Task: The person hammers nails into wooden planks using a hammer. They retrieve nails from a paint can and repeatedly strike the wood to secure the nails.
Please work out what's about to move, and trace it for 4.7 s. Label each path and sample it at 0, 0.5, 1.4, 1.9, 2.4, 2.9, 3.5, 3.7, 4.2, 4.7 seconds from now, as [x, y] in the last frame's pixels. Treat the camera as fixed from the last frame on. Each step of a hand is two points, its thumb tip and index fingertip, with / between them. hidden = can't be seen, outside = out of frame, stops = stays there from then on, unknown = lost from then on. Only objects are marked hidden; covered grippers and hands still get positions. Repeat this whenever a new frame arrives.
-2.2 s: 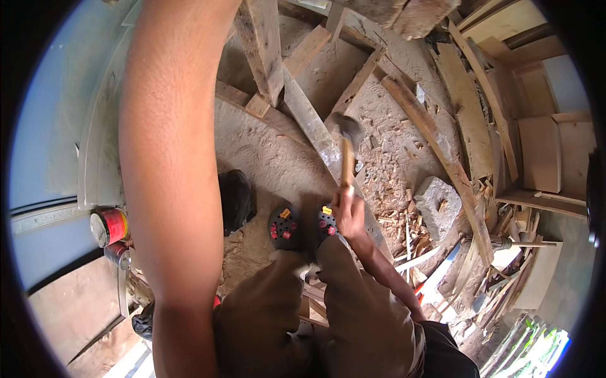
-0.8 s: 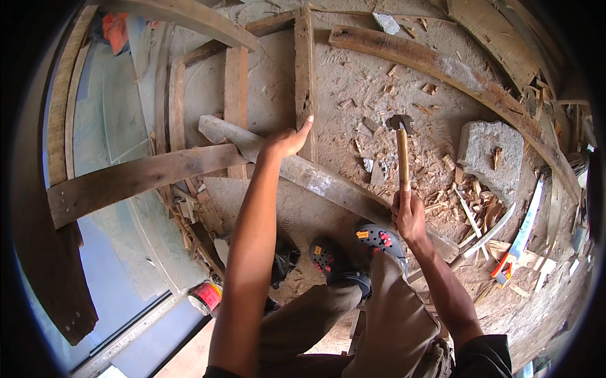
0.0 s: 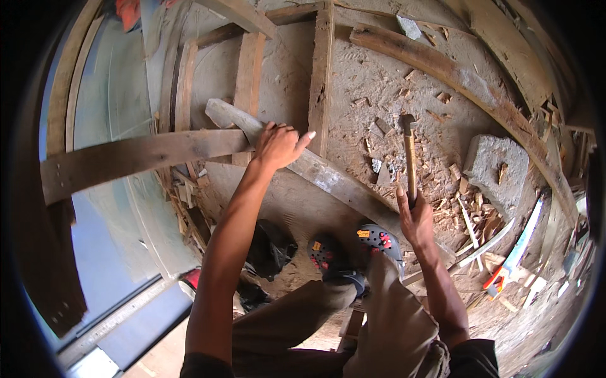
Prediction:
claw hammer with wooden handle: [410, 155] [401, 153] [347, 187] [336, 217] [356, 196] [360, 202] [357, 202] [366, 197] [383, 183] [522, 328]
small metal nail: hidden hidden hidden hidden hidden hidden hidden hidden [203, 316] outside
left hand: [311, 134]/[292, 142] [307, 138]/[299, 140] [254, 220]/[252, 214] [292, 244]/[287, 241] [282, 233]/[280, 231] [283, 229]/[281, 220] [275, 226]/[275, 219] [276, 232]/[272, 226] [206, 325]/[199, 309] outside
right hand: [399, 190]/[406, 200] [394, 190]/[405, 195] [353, 219]/[365, 213] [351, 250]/[364, 239] [368, 228]/[382, 228] [371, 234]/[386, 231] [371, 235]/[385, 229] [379, 230]/[394, 220] [396, 225]/[406, 213] [487, 350]/[485, 320]

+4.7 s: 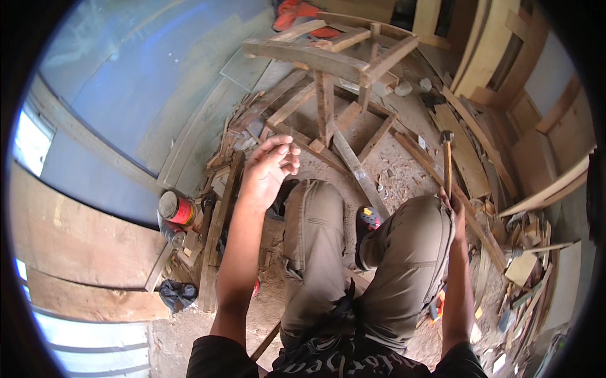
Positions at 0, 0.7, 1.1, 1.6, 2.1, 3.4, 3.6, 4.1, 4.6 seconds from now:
claw hammer with wooden handle: [448, 165] [410, 174] [395, 169] [403, 178] [394, 177] [382, 164] [382, 161] [386, 174] [439, 153]
small metal nail: [292, 147] [342, 150] [330, 132] [326, 133] [323, 133] [329, 133] [332, 129] hidden hidden
left hand: [279, 151]/[288, 141] [342, 150]/[340, 149] [330, 132]/[330, 130] [326, 132]/[325, 131] [323, 132]/[321, 130] [331, 131]/[331, 131] [332, 126]/[334, 125] [345, 126]/[345, 127] [341, 112]/[337, 117]
right hand: [444, 191]/[439, 200] [406, 182]/[406, 192] [394, 179]/[397, 186] [399, 184]/[400, 194] [393, 184]/[394, 194] [381, 172]/[382, 182] [380, 166]/[380, 178] [385, 179]/[386, 189] [434, 163]/[434, 175]

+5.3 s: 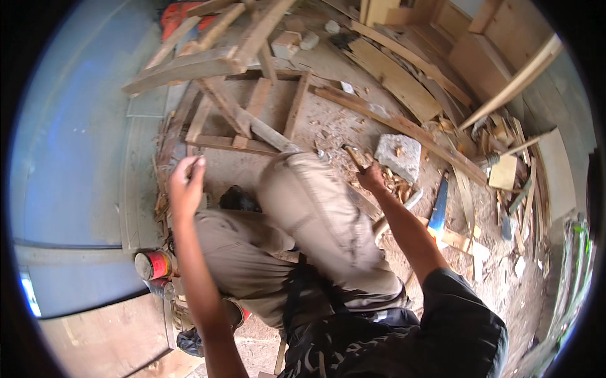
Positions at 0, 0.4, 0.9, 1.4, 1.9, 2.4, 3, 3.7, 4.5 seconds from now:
claw hammer with wooden handle: [356, 159] [368, 165] [378, 163] hidden hidden hidden hidden hidden hidden
wooden furniture frame: [227, 90] [227, 90] [227, 90] [242, 86] [250, 86] [246, 92] [225, 111] [225, 114] [228, 101]
long grey notched plank: [287, 146] [287, 146] [287, 146] [287, 146] [287, 146] [312, 153] [298, 176] [284, 192] [282, 187]
left hand: [201, 159]/[199, 159] [187, 124]/[177, 119] [256, 66]/[231, 38] [258, 66]/[225, 47] [256, 60]/[237, 41] [250, 66]/[243, 42] [219, 96]/[214, 65] [192, 128]/[181, 99] [163, 95]/[172, 76]
right hand: [358, 172]/[365, 171] [363, 185]/[374, 171] [365, 204]/[371, 190] [376, 216]/[382, 204] [398, 152]/[400, 143] [307, 125]/[302, 120] [298, 146]/[298, 144] [292, 166]/[292, 162] [326, 87]/[324, 77]

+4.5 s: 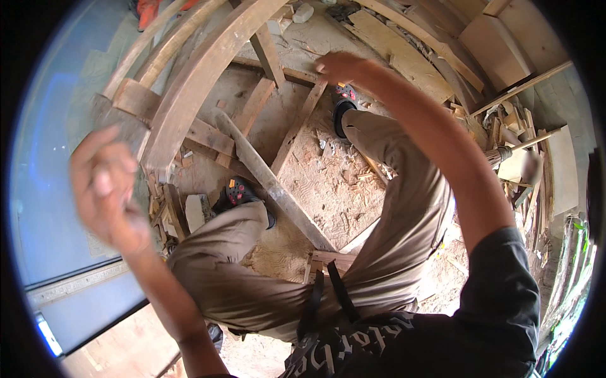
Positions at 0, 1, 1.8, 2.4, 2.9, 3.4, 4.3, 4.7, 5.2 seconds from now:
claw hammer with wooden handle: hidden [365, 147] [294, 117] [286, 104] [267, 117] [270, 112] [269, 117] [272, 107] [274, 108]
left hand: [103, 176]/[113, 127] [240, 131]/[238, 131] [241, 129]/[239, 128] [241, 130]/[238, 130] [242, 130]/[237, 130] [241, 132]/[237, 132] [247, 130]/[242, 122] [257, 217]/[260, 179] [202, 123]/[177, 89]
right hand: [319, 80]/[315, 67] [369, 156]/[370, 151] [293, 123]/[294, 130] [283, 106]/[277, 113] [267, 121]/[265, 130] [269, 116]/[265, 125] [267, 121]/[266, 130] [271, 113]/[266, 122] [277, 115]/[270, 121]

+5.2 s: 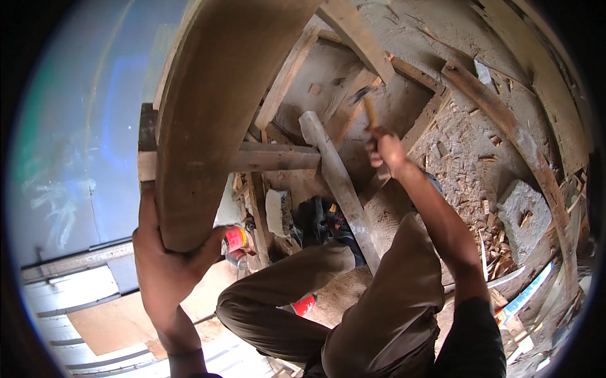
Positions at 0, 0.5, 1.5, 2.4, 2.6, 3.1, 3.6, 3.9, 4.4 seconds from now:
claw hammer with wooden handle: [372, 117] [394, 121] [358, 141] [378, 115] [366, 129] [362, 120] [368, 128] [370, 124] [383, 111]
wooden furniture frame: [251, 146] [256, 147] [257, 149] [256, 153] [257, 151] [260, 154] [269, 151] [268, 153] [263, 154]
left hand: [221, 231]/[177, 184] [217, 231]/[177, 187] [213, 234]/[174, 190] [212, 236]/[173, 190] [214, 235]/[176, 191] [207, 241]/[161, 182] [222, 241]/[167, 190] [223, 241]/[173, 192] [215, 242]/[173, 192]
right hand: [375, 127]/[365, 132] [390, 127]/[378, 134] [365, 143]/[360, 158] [376, 124]/[367, 140] [366, 136]/[360, 150] [368, 126]/[359, 142] [376, 125]/[370, 141] [372, 127]/[367, 147] [376, 123]/[370, 141]

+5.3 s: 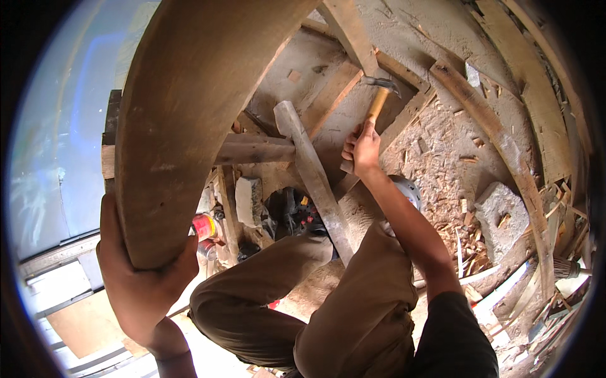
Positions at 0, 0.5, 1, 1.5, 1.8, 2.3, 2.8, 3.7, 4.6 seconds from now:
claw hammer with wooden handle: [376, 108] [333, 120] [326, 143] [372, 105] [366, 108] [329, 141] [344, 145] [376, 153] [338, 138]
wooden furniture frame: [237, 142] [224, 149] [235, 147] [227, 152] [223, 155] [209, 155] [177, 183] [256, 124] [239, 132]
left hand: [184, 241]/[137, 189] [179, 246]/[132, 197] [187, 243]/[132, 187] [185, 247]/[129, 187] [184, 245]/[128, 188] [192, 240]/[151, 187] [197, 257]/[155, 180] [236, 136]/[250, 130] [280, 114]/[278, 109]
right hand: [372, 116]/[357, 133] [340, 125]/[341, 148] [331, 145]/[336, 168] [364, 114]/[350, 134] [366, 111]/[354, 132] [335, 142]/[339, 165] [336, 141]/[339, 162] [378, 164]/[375, 180] [342, 141]/[336, 163]

